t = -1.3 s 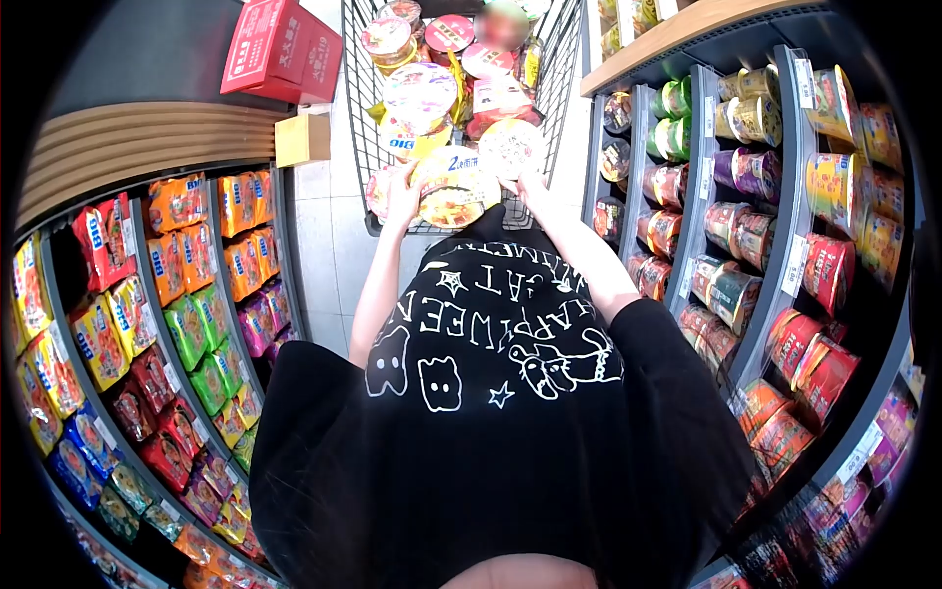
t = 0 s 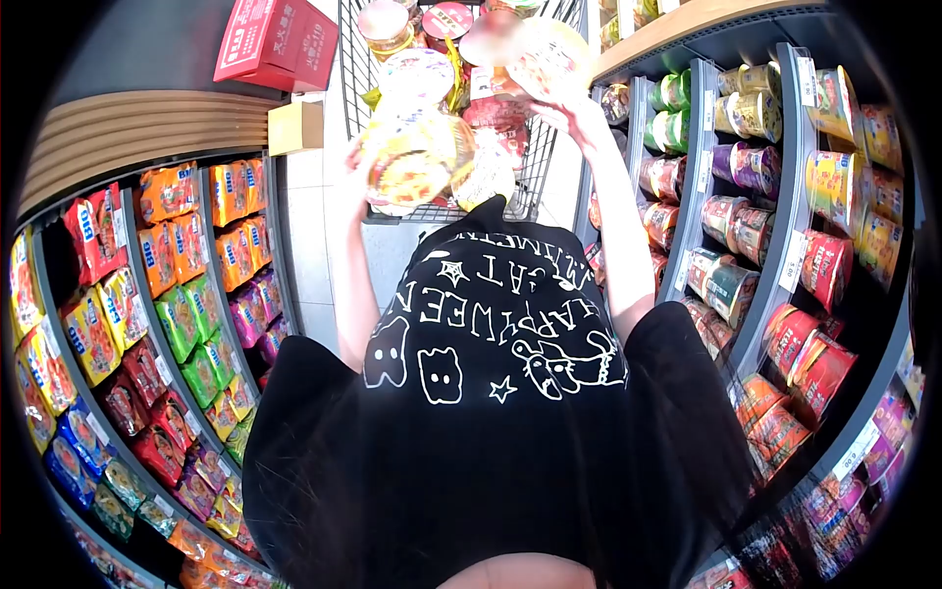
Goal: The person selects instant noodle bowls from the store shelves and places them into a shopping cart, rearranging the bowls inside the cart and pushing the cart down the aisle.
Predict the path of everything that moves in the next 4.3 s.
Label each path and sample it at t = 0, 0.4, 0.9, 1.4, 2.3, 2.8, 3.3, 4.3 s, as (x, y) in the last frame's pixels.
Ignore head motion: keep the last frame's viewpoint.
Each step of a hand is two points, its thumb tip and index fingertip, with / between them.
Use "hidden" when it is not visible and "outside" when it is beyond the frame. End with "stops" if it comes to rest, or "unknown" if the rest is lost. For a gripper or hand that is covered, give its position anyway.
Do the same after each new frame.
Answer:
orange noodle bowl with pale lid: (548, 59) (505, 37) stops
yellow noodle bowl with blue lettering: (415, 159) (438, 119) (445, 1) outside outside stops
large yellow-orange noodle bowl with white lid: (484, 177) (484, 177) (484, 177) (487, 171) (522, 5) outside stops
left hand: (376, 152)/(365, 136) (406, 116)/(397, 101) outside outside (450, 176)/(457, 173) (455, 178)/(461, 179) (446, 185)/(447, 185) (421, 183)/(424, 182)
right hand: (561, 92)/(549, 87) (508, 42)/(509, 44) (508, 88)/(516, 85) (499, 163)/(490, 146) (569, 17)/(580, 27) (566, 1)/(571, 10) (515, 181)/(513, 179) (465, 186)/(473, 188)

